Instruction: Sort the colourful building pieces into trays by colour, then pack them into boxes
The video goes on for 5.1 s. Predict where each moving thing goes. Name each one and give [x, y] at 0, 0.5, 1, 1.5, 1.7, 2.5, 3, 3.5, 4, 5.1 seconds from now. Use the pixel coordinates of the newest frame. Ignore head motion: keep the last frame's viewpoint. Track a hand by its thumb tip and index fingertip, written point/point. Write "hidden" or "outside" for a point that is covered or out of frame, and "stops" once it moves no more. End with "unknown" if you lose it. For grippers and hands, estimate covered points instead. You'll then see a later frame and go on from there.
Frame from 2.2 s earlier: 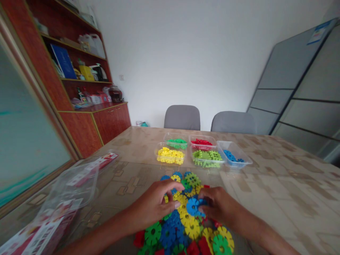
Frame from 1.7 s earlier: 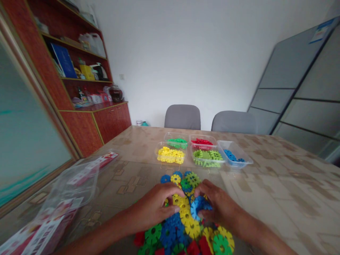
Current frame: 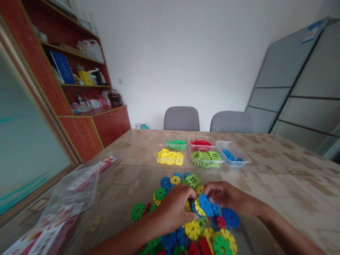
bunch of blue flower discs: [207, 205] [214, 215] [208, 209] [202, 205] [206, 195] [231, 155] hidden hidden hidden hidden
blue flower disc: hidden [198, 204] [193, 193] [198, 201] [203, 191] hidden hidden hidden hidden hidden
bunch of blue flower discs: hidden hidden hidden hidden [235, 218] [235, 218] [232, 215] [224, 207] [228, 199] [218, 217]
bunch of blue flower discs: [166, 183] [166, 183] [166, 183] [166, 183] [166, 183] [166, 183] [166, 183] [164, 182] [161, 177] [160, 189]
left hand: [195, 218]/[196, 202] [189, 206]/[192, 203] [186, 191]/[187, 193] [191, 200]/[192, 202] [190, 193]/[191, 193] [181, 179]/[183, 182] [171, 192]/[172, 179] [166, 190]/[166, 185] [168, 185]/[169, 185] [158, 196]/[158, 191]
right hand: [210, 201]/[206, 201] [213, 212]/[207, 205] [208, 205]/[206, 203] [200, 206]/[198, 202] [205, 191]/[205, 190] [234, 181]/[229, 177] [242, 229]/[229, 212] [229, 208]/[227, 206] [230, 200]/[226, 200] [230, 224]/[222, 216]

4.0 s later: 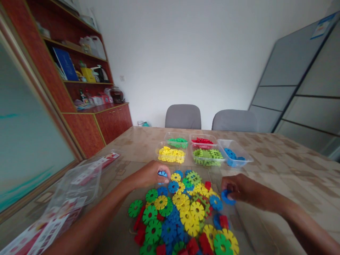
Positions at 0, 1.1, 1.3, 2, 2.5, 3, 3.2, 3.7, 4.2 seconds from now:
bunch of blue flower discs: [228, 197] [219, 214] [219, 215] [218, 216] [218, 215] [220, 219] [221, 220] [221, 220] [219, 211]
bunch of blue flower discs: [163, 174] [161, 185] [164, 186] [167, 183] [167, 179] [170, 180] [171, 188] [173, 183] [183, 184]
left hand: [169, 182]/[170, 182] [159, 192]/[159, 188] [161, 196]/[163, 185] [165, 187]/[169, 182] [169, 179]/[169, 178] [175, 177]/[173, 176] [176, 190]/[174, 184] [175, 187]/[172, 184] [187, 182]/[181, 182]
right hand: [231, 198]/[226, 198] [230, 222]/[222, 214] [232, 227]/[224, 218] [230, 234]/[212, 216] [227, 222]/[219, 219] [232, 232]/[216, 218] [231, 235]/[216, 220] [232, 237]/[216, 218] [219, 226]/[218, 216]

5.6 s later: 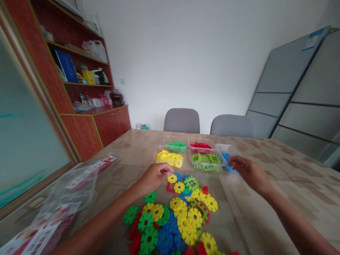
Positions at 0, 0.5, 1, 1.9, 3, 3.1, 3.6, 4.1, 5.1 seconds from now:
bunch of yellow flower discs: [177, 205] [176, 204] [179, 206] [179, 210] [170, 197] [170, 197] [171, 196] [177, 195] [174, 175]
bunch of yellow flower discs: [194, 217] [194, 217] [193, 223] [190, 234] [187, 217] [187, 218] [186, 238] [191, 205] [181, 174]
left hand: [171, 175]/[174, 175] [177, 220]/[186, 203] [170, 202]/[178, 204] [177, 214]/[179, 204] [168, 197]/[172, 195] [168, 197]/[171, 194] [167, 200]/[174, 194] [179, 200]/[178, 194] [180, 176]/[176, 171]
right hand: [232, 164]/[226, 162] [205, 221]/[193, 206] unknown

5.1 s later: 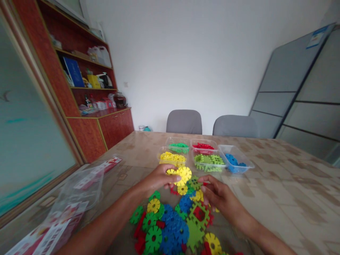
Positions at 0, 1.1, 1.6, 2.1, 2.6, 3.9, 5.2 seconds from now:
bunch of yellow flower discs: [176, 176] [173, 158] hidden hidden hidden hidden hidden
bunch of yellow flower discs: [184, 175] [176, 158] hidden hidden hidden hidden hidden
bunch of blue flower discs: hidden hidden hidden hidden [166, 245] [166, 245] [168, 254]
bunch of blue flower discs: hidden hidden hidden hidden [175, 228] [175, 228] [182, 242]
left hand: [183, 177]/[179, 171] [150, 214]/[158, 199] [157, 223]/[167, 202] [158, 207]/[161, 206] [157, 199]/[158, 201] outside/[166, 234] outside/[170, 253]
right hand: [200, 186]/[198, 185] [224, 236]/[210, 223] [233, 253]/[212, 224] unknown

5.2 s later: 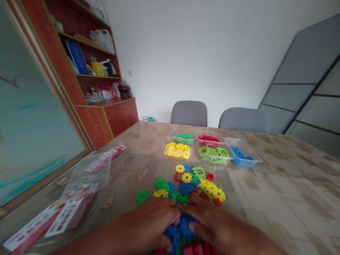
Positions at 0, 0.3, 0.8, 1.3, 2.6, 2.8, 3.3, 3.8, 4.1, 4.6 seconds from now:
bunch of blue flower discs: [173, 234] [173, 238] [179, 197] [180, 200] [240, 154] hidden hidden hidden hidden hidden
bunch of blue flower discs: [187, 225] [194, 228] [196, 198] [194, 205] [242, 156] hidden hidden hidden hidden hidden
left hand: [174, 254]/[175, 234] [173, 254]/[175, 235] [182, 199]/[178, 197] [188, 210]/[179, 196] [177, 189]/[182, 176] [170, 181]/[176, 171] [161, 196]/[164, 185] [168, 206]/[174, 188] [167, 206]/[173, 191] [166, 192]/[171, 188]
right hand: [192, 233]/[178, 219] [196, 241]/[190, 227] [195, 194]/[199, 195] [189, 203]/[191, 202] [254, 153]/[252, 149] [253, 151]/[249, 149] [207, 185]/[201, 179] [202, 183]/[196, 170] [202, 183]/[198, 180] [197, 174]/[196, 172]

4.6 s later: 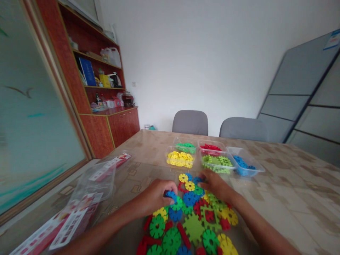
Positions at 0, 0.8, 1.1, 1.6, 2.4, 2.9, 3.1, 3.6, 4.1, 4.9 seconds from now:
bunch of blue flower discs: [171, 196] [169, 203] [173, 209] [173, 209] [174, 205] [172, 201] [172, 201] [175, 194] [180, 192] [241, 163]
bunch of blue flower discs: [198, 181] [201, 183] [204, 198] [208, 206] [207, 209] [190, 200] [191, 202] [189, 197] [189, 194] [243, 164]
left hand: [171, 203]/[176, 199] [171, 211]/[181, 203] [174, 221]/[182, 206] [171, 219]/[177, 207] [172, 210]/[178, 202] [169, 205]/[175, 198] [170, 206]/[175, 198] [175, 199]/[171, 201] [183, 199]/[174, 192] [177, 194]/[179, 191]
right hand: [200, 184]/[199, 182] [200, 185]/[202, 183] [203, 197]/[201, 196] [210, 206]/[200, 206] [212, 216]/[203, 205] [193, 200]/[187, 197] [193, 207]/[186, 198] [191, 200]/[193, 194] [186, 191]/[187, 186] [249, 158]/[246, 156]

